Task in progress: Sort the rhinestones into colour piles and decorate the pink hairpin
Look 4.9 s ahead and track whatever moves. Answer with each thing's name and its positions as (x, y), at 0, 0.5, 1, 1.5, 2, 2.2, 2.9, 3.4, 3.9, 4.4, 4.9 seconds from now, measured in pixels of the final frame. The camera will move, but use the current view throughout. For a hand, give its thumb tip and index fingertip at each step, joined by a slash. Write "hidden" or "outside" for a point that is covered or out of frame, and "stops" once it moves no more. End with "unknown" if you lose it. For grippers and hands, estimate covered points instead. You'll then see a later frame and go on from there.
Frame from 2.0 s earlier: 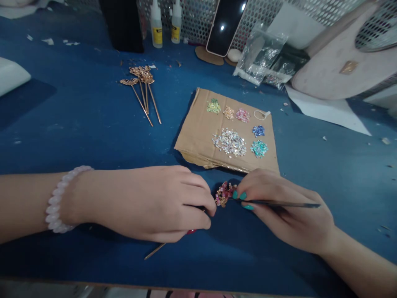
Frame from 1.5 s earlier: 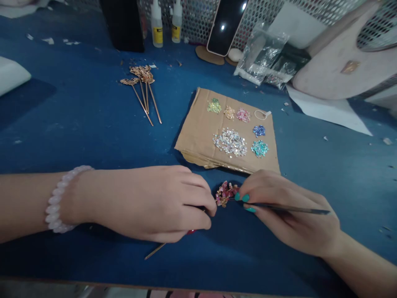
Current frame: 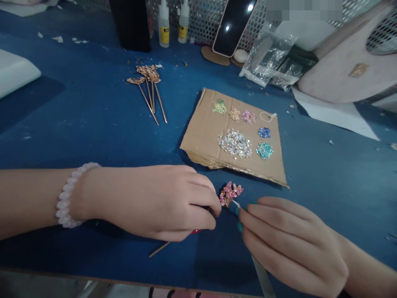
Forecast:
metal tweezers: (256, 261) (283, 256) (294, 243) (294, 241) (293, 241) (292, 240) (272, 183) (319, 205) (273, 189) (269, 188) (268, 188)
left hand: (196, 226)/(211, 232) (198, 227)/(210, 233) (199, 227)/(210, 232) (200, 227)/(210, 235) (201, 228)/(210, 235) (201, 227)/(210, 233) (199, 228)/(209, 232) (201, 226)/(219, 226) (201, 223)/(231, 209) (200, 221)/(229, 207) (199, 220)/(228, 206)
right hand: (254, 244)/(240, 240) (269, 236)/(252, 236) (255, 217)/(248, 219) (255, 212)/(249, 217) (255, 214)/(249, 219) (254, 214)/(248, 217) (277, 198)/(267, 179) (293, 200)/(290, 202) (272, 180)/(265, 187) (267, 180)/(259, 184) (265, 181)/(257, 185)

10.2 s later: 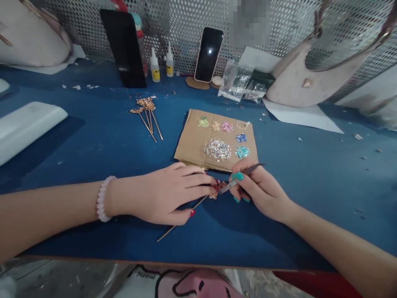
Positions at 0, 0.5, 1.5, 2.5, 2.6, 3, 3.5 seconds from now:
right hand: (238, 173)/(234, 177) (238, 174)/(234, 179) (238, 178)/(235, 186) stops

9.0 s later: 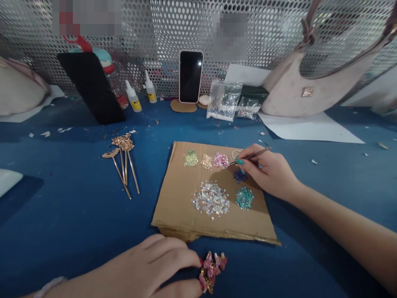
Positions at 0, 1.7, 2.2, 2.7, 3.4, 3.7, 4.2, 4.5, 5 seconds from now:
metal tweezers: (247, 158) (247, 157) (249, 155) (268, 187) outside outside outside outside outside
small pink rhinestone: hidden hidden (227, 168) (227, 202) (210, 291) (208, 287) (210, 286) hidden hidden
right hand: (241, 159)/(239, 162) (239, 159)/(239, 162) (240, 159)/(240, 161) (247, 189)/(250, 195) outside outside outside outside (233, 291)/outside

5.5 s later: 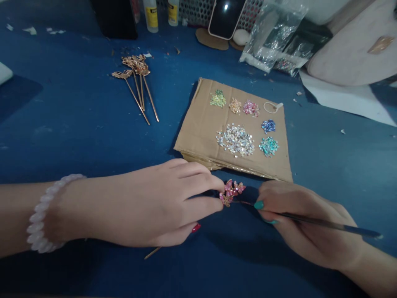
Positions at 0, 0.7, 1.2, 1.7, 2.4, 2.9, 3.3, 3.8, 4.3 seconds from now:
metal tweezers: (306, 219) (301, 215) (298, 214) (296, 211) (292, 205) (286, 205) (301, 204) (313, 186) hidden
left hand: (193, 220)/(223, 209) (196, 222)/(223, 206) (196, 223)/(224, 206) (197, 222)/(222, 207) (198, 221)/(222, 210) (198, 222)/(220, 210) (198, 222)/(228, 212) (197, 215)/(233, 211) (195, 217)/(228, 206)
right hand: (260, 207)/(259, 217) (265, 201)/(265, 213) (262, 202)/(263, 214) (257, 202)/(259, 212) (264, 200)/(264, 210) (267, 199)/(263, 210) (287, 201)/(276, 208) (312, 195)/(302, 171) unknown

